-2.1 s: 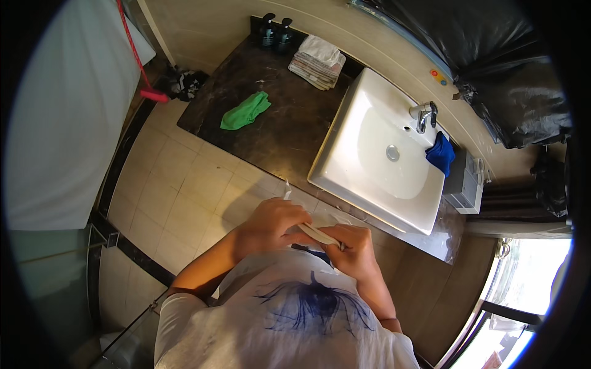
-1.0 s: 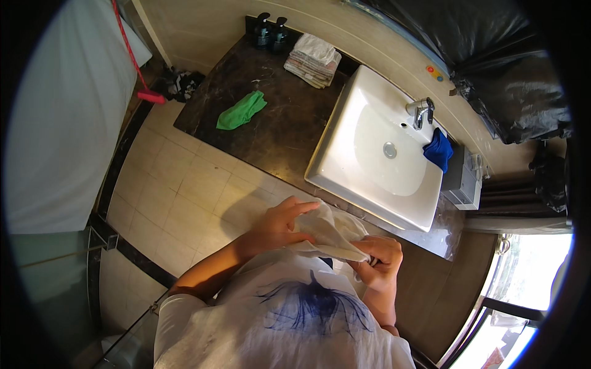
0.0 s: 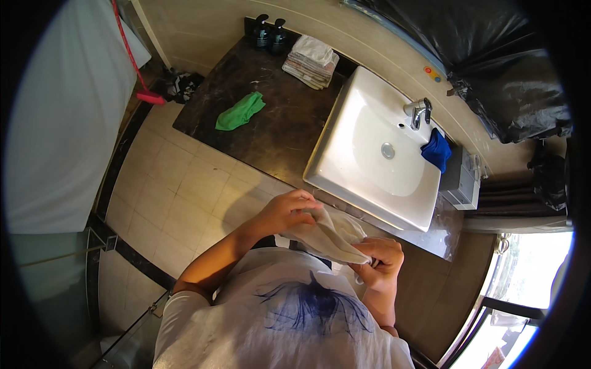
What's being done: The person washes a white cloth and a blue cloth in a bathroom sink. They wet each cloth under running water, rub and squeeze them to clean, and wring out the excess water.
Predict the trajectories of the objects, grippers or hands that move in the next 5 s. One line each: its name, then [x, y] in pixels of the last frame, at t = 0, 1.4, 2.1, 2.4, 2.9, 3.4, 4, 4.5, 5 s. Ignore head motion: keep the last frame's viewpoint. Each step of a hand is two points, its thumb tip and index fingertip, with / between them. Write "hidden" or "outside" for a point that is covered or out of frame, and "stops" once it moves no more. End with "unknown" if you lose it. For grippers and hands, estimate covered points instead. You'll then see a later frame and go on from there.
white towel: [332, 235] [333, 230] [329, 223] [326, 220] [320, 216] [310, 210] [316, 221] [329, 221] [299, 219]
left hand: [312, 224]/[320, 207] [293, 226]/[298, 215] [280, 204]/[288, 200] [259, 202]/[270, 196] [251, 204]/[254, 189] [241, 184]/[245, 177] [317, 224]/[315, 198] [270, 210]/[270, 203] [229, 201]/[227, 204]
right hand: [355, 263]/[351, 249] [366, 234]/[368, 231] [376, 231]/[374, 226] [379, 227]/[379, 220] [391, 219]/[391, 212] [378, 216]/[378, 215] [320, 231]/[326, 230] [371, 237]/[373, 229] [369, 227]/[373, 221]

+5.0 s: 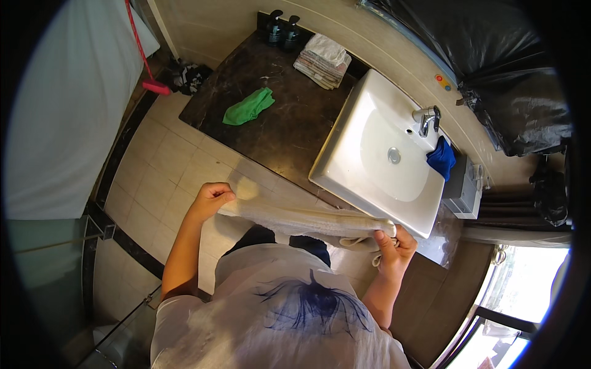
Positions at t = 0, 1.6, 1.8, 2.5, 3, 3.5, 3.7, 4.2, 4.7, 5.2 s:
white towel: [305, 220] [307, 202] [302, 202] [270, 202] [270, 204] [270, 205] [280, 202] [303, 202] [297, 195] [303, 201]
left hand: [234, 198]/[231, 201] [254, 169]/[258, 169] [225, 167]/[230, 166] [170, 164]/[176, 160] [179, 170]/[184, 165] [177, 169]/[181, 165] [198, 169]/[200, 167] [289, 218]/[297, 210] [303, 234]/[296, 206] [300, 238]/[296, 211]
right hand: [375, 232]/[379, 226] [383, 212]/[379, 205] [389, 211]/[381, 210] [357, 229]/[357, 219] [360, 227]/[362, 221] [360, 230]/[366, 225] [360, 224]/[363, 214] [311, 238]/[304, 216] [307, 238]/[302, 215] [308, 228]/[308, 218]

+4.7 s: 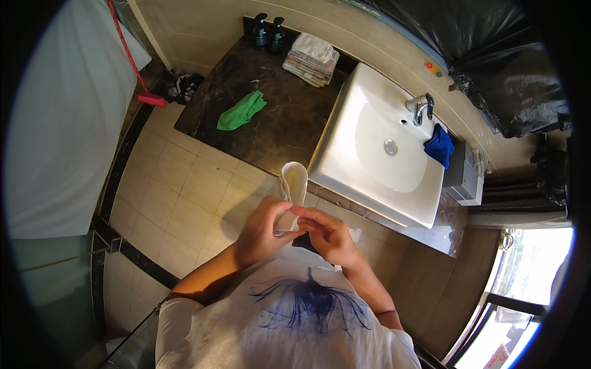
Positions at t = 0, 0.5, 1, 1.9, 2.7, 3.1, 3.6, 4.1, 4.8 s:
white towel: [292, 194] [297, 199] [303, 206] [315, 206] [305, 238] [336, 229] [355, 287] [348, 353] outside
left hand: [300, 232]/[291, 204] [298, 236]/[292, 210] [294, 233]/[297, 216] [264, 210]/[261, 195] [277, 251]/[281, 235] [295, 204]/[294, 186] [328, 262]/[338, 251] [335, 326]/[345, 315] outside
right hand: [304, 236]/[298, 213] [305, 225]/[303, 216] [298, 232]/[303, 214] [367, 224]/[362, 216] [304, 249]/[303, 216] [339, 255]/[342, 241] [362, 316]/[373, 305] outside outside

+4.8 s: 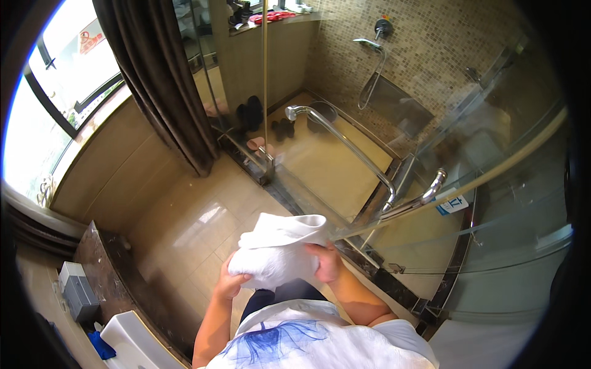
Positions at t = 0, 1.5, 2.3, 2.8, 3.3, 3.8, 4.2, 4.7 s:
white towel: [277, 251] [384, 254] [294, 301] [224, 294] [201, 260] [182, 249] [170, 236] [178, 235]
glass shower door with chrome handle: [349, 138] [359, 145] [295, 173] [205, 170] [193, 155] [188, 158] [178, 155] [171, 150]
left hand: [250, 274]/[244, 252] [383, 236]/[374, 231] [281, 296]/[268, 283] [204, 278]/[196, 273] [172, 247]/[169, 252] [153, 232]/[152, 237] [137, 216]/[138, 223] [173, 243]/[179, 252]
right hand: [305, 247]/[296, 234] [402, 244]/[402, 229] [309, 300]/[294, 287] [224, 291]/[201, 266] [207, 240]/[201, 216] [190, 233]/[184, 214] [180, 222]/[169, 207] [178, 220]/[169, 215]

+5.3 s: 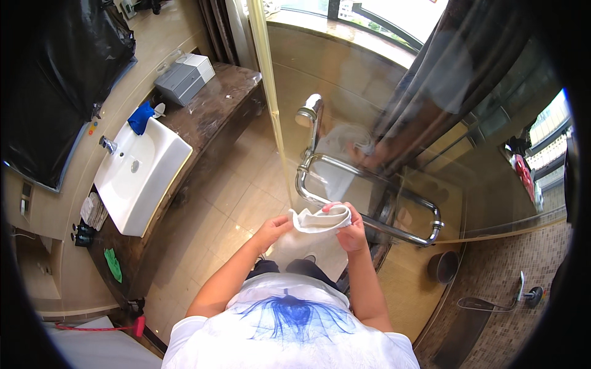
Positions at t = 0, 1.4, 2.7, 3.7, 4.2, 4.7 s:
white towel: [316, 226] [336, 237] [360, 195] [348, 213] [338, 215] [336, 220]
left hand: [292, 225]/[298, 221] [327, 250]/[344, 240] [326, 188]/[324, 162] [332, 194]/[326, 186] [302, 215]/[298, 209] [298, 220]/[295, 213]
right hand: [338, 228]/[336, 213] [347, 237]/[350, 227] [401, 211]/[414, 200] [375, 215]/[384, 211] [350, 237]/[359, 233] [364, 247]/[363, 248]

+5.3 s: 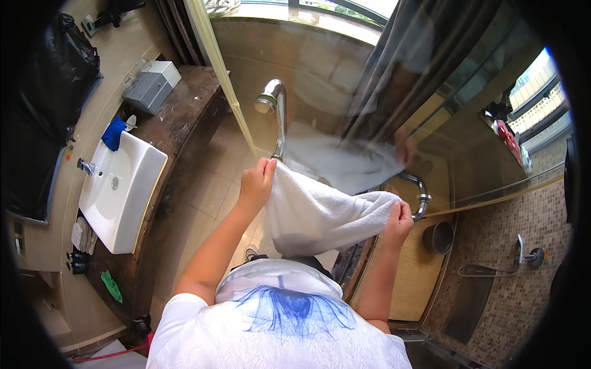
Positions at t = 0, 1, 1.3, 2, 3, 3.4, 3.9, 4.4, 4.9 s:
white towel: [325, 214] [326, 209] [333, 208] [335, 206] [340, 204] stops
left hand: [275, 166]/[270, 170] [262, 174]/[266, 177] [269, 157]/[270, 161] [265, 174]/[269, 177] [285, 197]/[286, 179] [281, 195]/[277, 188] [239, 264]/[235, 264] [240, 332]/[248, 334] [223, 329]/[230, 329]
right hand: [394, 204]/[391, 205] [406, 220]/[401, 218] [418, 206]/[416, 211] [405, 227]/[416, 224] [386, 221]/[394, 212] [377, 223]/[378, 220] [356, 250]/[356, 249] [322, 283]/[321, 286] [269, 273]/[271, 274]

